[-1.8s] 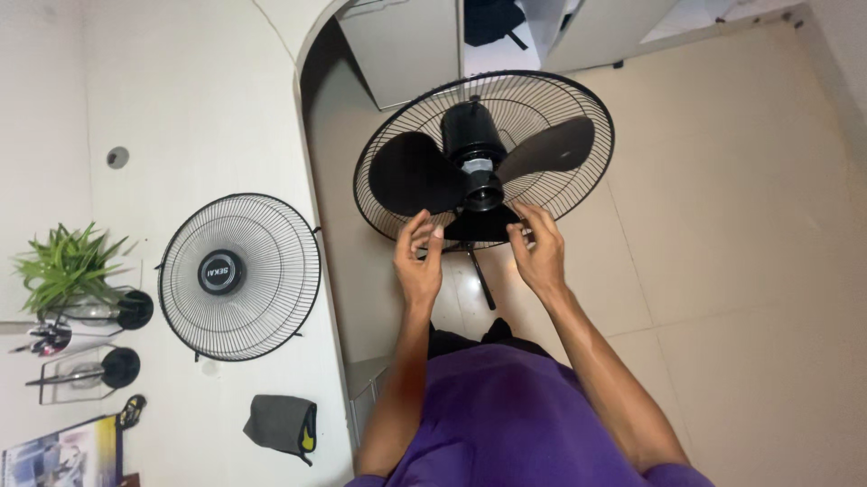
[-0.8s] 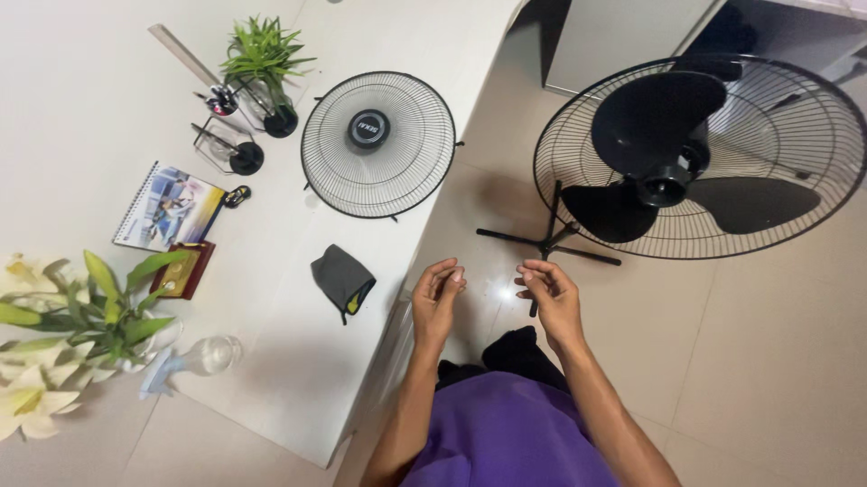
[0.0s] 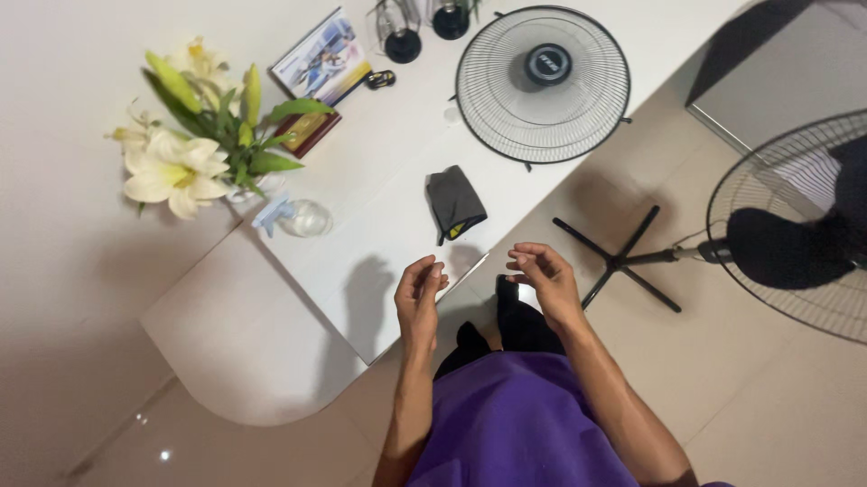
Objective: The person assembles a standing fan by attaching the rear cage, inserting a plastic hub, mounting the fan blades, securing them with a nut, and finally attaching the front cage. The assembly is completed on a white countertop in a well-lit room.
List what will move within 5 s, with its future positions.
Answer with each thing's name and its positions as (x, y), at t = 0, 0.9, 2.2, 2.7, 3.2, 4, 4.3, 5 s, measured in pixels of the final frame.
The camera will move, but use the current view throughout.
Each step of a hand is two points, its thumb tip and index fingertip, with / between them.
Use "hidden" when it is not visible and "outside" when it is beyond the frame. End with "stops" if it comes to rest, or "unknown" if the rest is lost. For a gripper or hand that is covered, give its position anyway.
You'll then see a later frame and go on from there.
clear plastic blade nut: (451, 114) (451, 114) (430, 148) (402, 194) (403, 227) hidden hidden hidden
dark gray cloth: (455, 202) (455, 202) (455, 202) (455, 202) (444, 202) (405, 207) (427, 217) (524, 224)
left hand: (438, 270)/(435, 260) (432, 143)/(425, 138) (437, 122)/(414, 106) (399, 156)/(392, 157) (374, 202)/(387, 186) (380, 216)/(396, 197) (391, 211)/(416, 186) (506, 242)/(496, 210)
right hand: (522, 257)/(515, 249) (469, 144)/(466, 136) (449, 123)/(444, 121) (438, 148)/(431, 153) (443, 200)/(463, 172) (399, 225)/(375, 199) (415, 237)/(408, 207) (510, 199)/(527, 219)

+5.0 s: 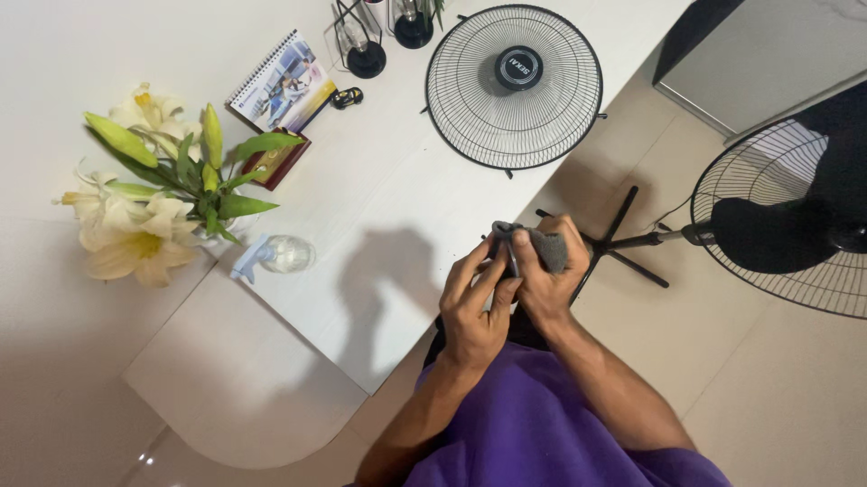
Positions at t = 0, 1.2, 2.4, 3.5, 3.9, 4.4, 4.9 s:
clear plastic blade nut: hidden (493, 243) (501, 246) (376, 253) (324, 252) (334, 254) (319, 259)
dark gray cloth: (528, 248) (560, 243) (525, 253) (412, 283) (430, 235) (400, 238) (390, 233)
left hand: (516, 279)/(502, 244) (475, 247)/(479, 227) (492, 259)/(491, 228) (360, 257)/(369, 241) (308, 260)/(310, 238) (320, 264)/(324, 246) (307, 269)/(312, 249)
right hand: (515, 231)/(534, 249) (543, 244)/(553, 226) (515, 252)/(520, 232) (372, 285)/(365, 265) (401, 208)/(405, 198) (381, 226)/(381, 217) (369, 219)/(376, 210)

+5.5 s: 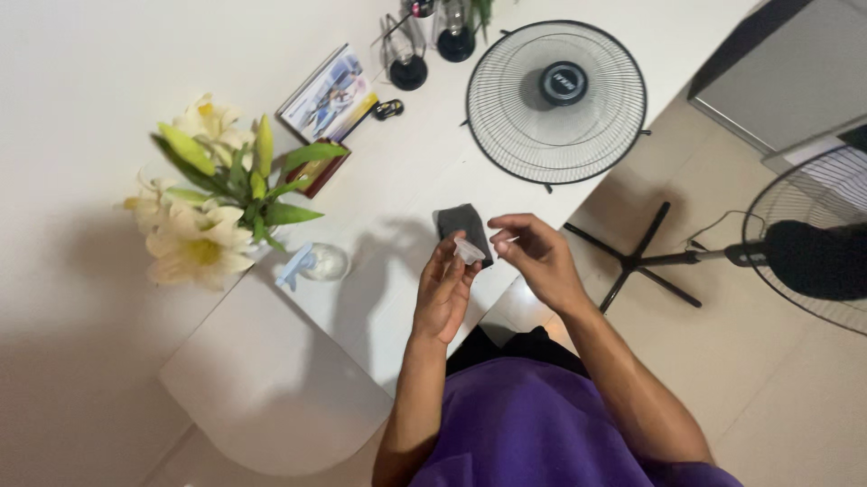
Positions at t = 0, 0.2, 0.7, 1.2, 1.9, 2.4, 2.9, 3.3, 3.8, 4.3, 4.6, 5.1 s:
clear plastic blade nut: (469, 252) (536, 249) (752, 311) outside outside outside outside outside outside outside outside outside
black three-blade fan propeller: (829, 260) (829, 260) (829, 260) (829, 260) outside outside outside outside stops
left hand: (458, 257)/(461, 236) (531, 260)/(529, 252) (748, 322)/(730, 314) (861, 354)/(851, 354) outside outside outside outside outside outside outside outside
right hand: (498, 246)/(494, 224) (553, 277)/(556, 249) (753, 331)/(782, 316) outside outside outside outside outside outside outside outside outside

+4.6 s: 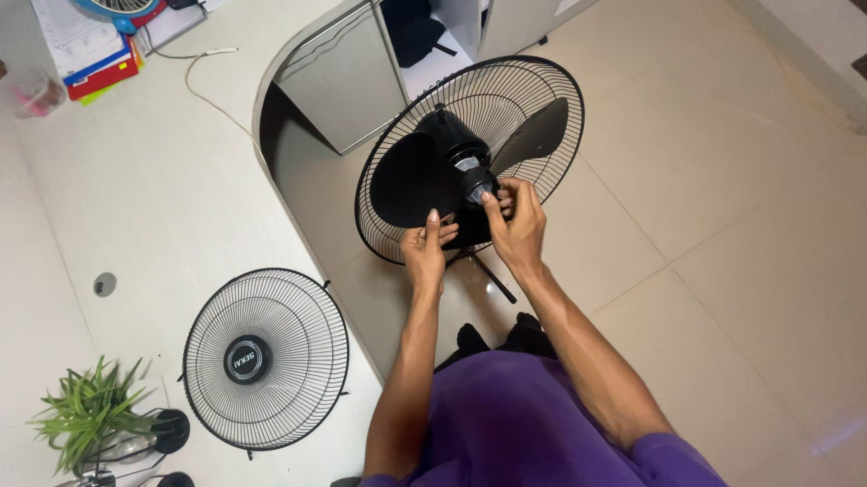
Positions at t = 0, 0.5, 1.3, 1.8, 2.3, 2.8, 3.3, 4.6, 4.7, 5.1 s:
left hand: (433, 212)/(441, 217) (433, 208)/(441, 216) (437, 209)/(443, 214) (431, 210)/(438, 214) (432, 208)/(439, 214) (434, 210)/(441, 212) (433, 208)/(441, 213) (435, 214)/(445, 217) (437, 217)/(450, 223) (433, 248)/(436, 247)

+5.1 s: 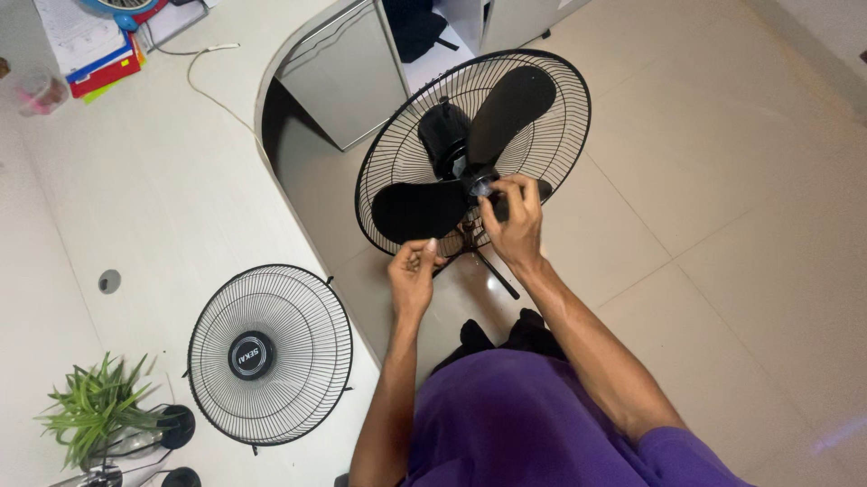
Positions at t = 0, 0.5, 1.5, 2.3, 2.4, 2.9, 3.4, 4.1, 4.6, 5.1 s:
left hand: (433, 242)/(436, 241) (425, 209)/(409, 184) (412, 232)/(410, 216) (428, 224)/(402, 206) (414, 211)/(394, 193) (405, 214)/(405, 213) (412, 188)/(409, 177) (417, 226)/(391, 206) (414, 222)/(399, 201) (431, 247)/(427, 242)

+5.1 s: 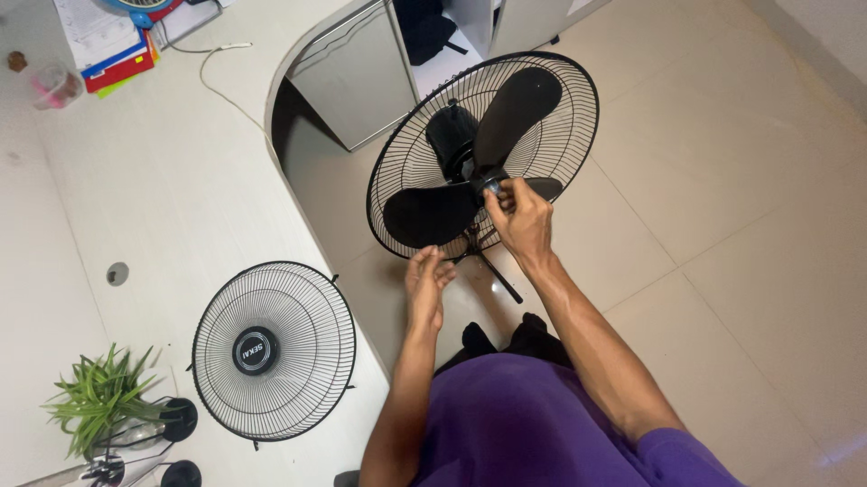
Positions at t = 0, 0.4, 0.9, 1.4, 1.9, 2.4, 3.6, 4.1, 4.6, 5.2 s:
left hand: (437, 249)/(433, 245) (422, 231)/(425, 224) (421, 219)/(427, 219) (423, 222)/(427, 213) (419, 221)/(425, 213) (424, 223)/(430, 217) (418, 227)/(421, 218) (381, 237)/(376, 241) (357, 255)/(371, 237) (391, 235)/(384, 229)
right hand: (488, 191)/(500, 188) (487, 191)/(500, 188) (488, 193)/(501, 184) (492, 189)/(502, 187) (489, 196)/(501, 191) (494, 189)/(504, 192) (497, 196)/(503, 196) (519, 162)/(539, 142) (493, 227)/(486, 205) (617, 134)/(618, 129)

